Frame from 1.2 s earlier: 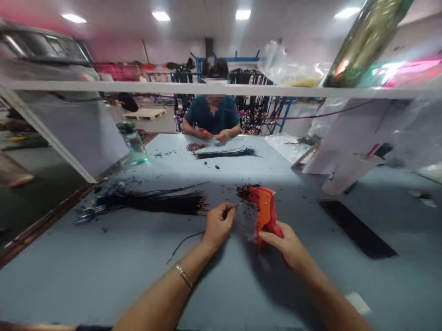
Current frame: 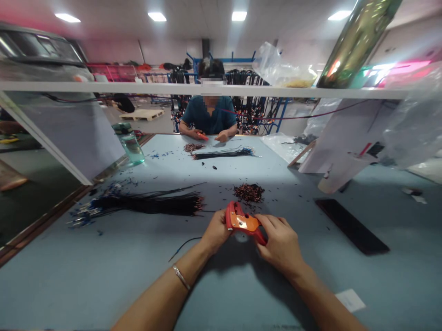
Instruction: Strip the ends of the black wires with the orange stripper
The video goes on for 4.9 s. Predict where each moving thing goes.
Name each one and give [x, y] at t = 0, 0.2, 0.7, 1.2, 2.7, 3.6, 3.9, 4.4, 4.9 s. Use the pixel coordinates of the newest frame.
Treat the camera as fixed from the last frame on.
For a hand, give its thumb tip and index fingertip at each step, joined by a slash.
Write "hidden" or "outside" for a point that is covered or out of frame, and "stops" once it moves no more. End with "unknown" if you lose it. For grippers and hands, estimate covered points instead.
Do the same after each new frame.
orange and red wire stripper: [248, 225] [248, 224] [248, 225] [249, 225] [261, 218] [256, 224] stops
left hand: [233, 224]/[233, 227] [234, 224]/[234, 226] [238, 223]/[233, 229] [238, 221]/[236, 227] [224, 211]/[227, 210] stops
right hand: [247, 232]/[244, 218] [247, 233]/[244, 219] [249, 235]/[244, 227] [251, 236]/[249, 235] [250, 231]/[242, 231] [247, 240]/[240, 239] [246, 239]/[242, 241] [244, 238]/[249, 250] [241, 237]/[255, 254]

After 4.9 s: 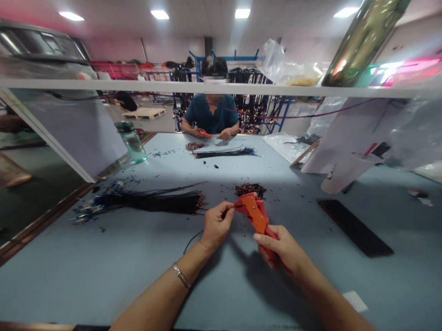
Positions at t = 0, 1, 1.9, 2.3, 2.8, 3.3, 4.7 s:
orange and red wire stripper: [259, 221] [269, 212] [248, 227] [251, 222] [251, 223] [250, 225] [239, 244]
single black wire: [202, 231] [201, 234] [201, 236] [202, 237] [201, 237] [202, 236] [191, 222]
left hand: [224, 210]/[227, 212] [225, 209]/[227, 214] [236, 219]/[234, 219] [240, 224]/[240, 218] [240, 224]/[240, 223] [241, 223]/[240, 225] [197, 194]/[199, 197]
right hand: [242, 236]/[256, 254] [257, 226]/[253, 227] [250, 232]/[244, 219] [249, 231]/[247, 216] [249, 232]/[246, 218] [252, 233]/[249, 229] [245, 244]/[234, 233]

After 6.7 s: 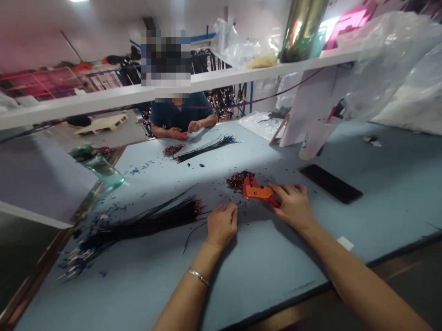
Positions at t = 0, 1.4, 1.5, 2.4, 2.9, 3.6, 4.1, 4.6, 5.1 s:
orange and red wire stripper: [262, 192] [278, 243] [278, 245] [248, 215] [246, 243] [234, 213] [234, 242] [227, 223] [229, 200]
single black wire: [205, 222] [202, 233] [203, 234] [199, 238] [197, 240] [193, 240] [192, 242] [184, 242] [187, 239]
left hand: [225, 211]/[227, 214] [214, 207]/[216, 207] [214, 208]/[217, 208] [205, 204]/[209, 207] [202, 202]/[205, 206] [191, 202]/[194, 204] [181, 202]/[184, 204] [173, 203]/[175, 204] [180, 201]/[182, 202]
right hand: [261, 199]/[259, 187] [286, 263]/[271, 233] [288, 269]/[270, 237] [247, 233]/[239, 213] [248, 269]/[236, 242] [229, 230]/[225, 213] [239, 267]/[225, 246] [238, 226]/[221, 222] [237, 198]/[222, 201]

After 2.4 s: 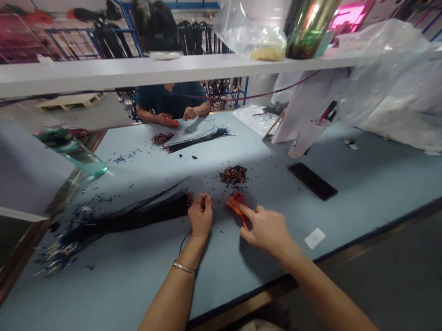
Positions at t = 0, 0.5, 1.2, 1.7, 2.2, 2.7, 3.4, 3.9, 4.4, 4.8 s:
orange and red wire stripper: [238, 209] [235, 235] [226, 207] [224, 235] [218, 217] [221, 195] [268, 212] [252, 216] [267, 208] [243, 192]
single black wire: [191, 231] [189, 233] [185, 233] [184, 234] [176, 235] [179, 232] [177, 231] stops
left hand: [198, 198]/[201, 201] [195, 196]/[198, 200] [184, 196]/[186, 198] [174, 196]/[176, 198] [165, 196]/[167, 198] [172, 195]/[174, 196] stops
right hand: [237, 226]/[230, 207] [236, 257]/[226, 234] [220, 223]/[217, 207] [229, 257]/[216, 238] [229, 220]/[213, 216] [229, 193]/[215, 195] [270, 222]/[262, 210] [254, 229]/[249, 217] [270, 221]/[264, 210] [240, 203]/[239, 197]

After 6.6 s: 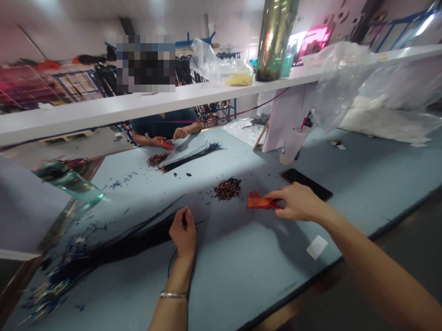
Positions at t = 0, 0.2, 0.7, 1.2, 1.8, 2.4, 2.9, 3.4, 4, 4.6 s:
orange and red wire stripper: [262, 202] [265, 213] [242, 197] [250, 203] [254, 201] [249, 193] [242, 198] [236, 215] [234, 217] [234, 219]
single black wire: [176, 249] [178, 243] [198, 240] [195, 240] [204, 246] [211, 247] [198, 244] stops
left hand: [179, 213]/[180, 211] [189, 213]/[191, 210] [206, 211]/[207, 210] [204, 211]/[205, 211] [228, 226]/[228, 225] [230, 218]/[232, 225] [205, 212]/[208, 214] [202, 214]/[204, 215] [205, 215]/[208, 215] [206, 216]/[208, 217]
right hand: [266, 210]/[254, 201] [272, 221]/[259, 209] [240, 211]/[221, 200] [238, 212]/[221, 205] [238, 210]/[231, 197] [236, 213]/[230, 200] [234, 213]/[229, 207] [238, 232]/[226, 229] [237, 239]/[225, 233] [233, 239]/[226, 235]

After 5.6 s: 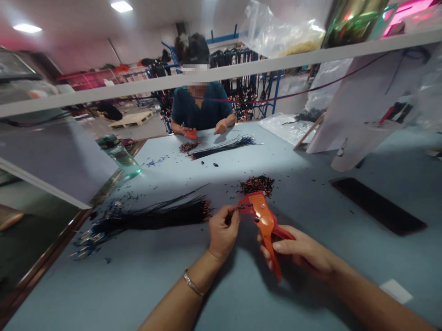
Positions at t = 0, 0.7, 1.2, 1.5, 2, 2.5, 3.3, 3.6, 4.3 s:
orange and red wire stripper: [266, 223] [267, 223] [267, 223] [271, 218] [266, 218] [268, 217] [267, 221] [266, 221] [256, 228]
left hand: [229, 212]/[231, 214] [228, 213]/[231, 214] [227, 213]/[232, 214] [226, 210]/[229, 212] [228, 210]/[230, 216] [227, 208]/[228, 210] [230, 210]/[232, 211] [230, 210]/[232, 212] [243, 221]/[241, 221]
right hand: [263, 247]/[252, 242] [258, 245]/[256, 246] [253, 240]/[260, 252] [256, 233]/[262, 242] [263, 234]/[255, 217] [261, 238]/[253, 228] [266, 249]/[252, 238] [263, 246]/[252, 238] [263, 237]/[251, 216]

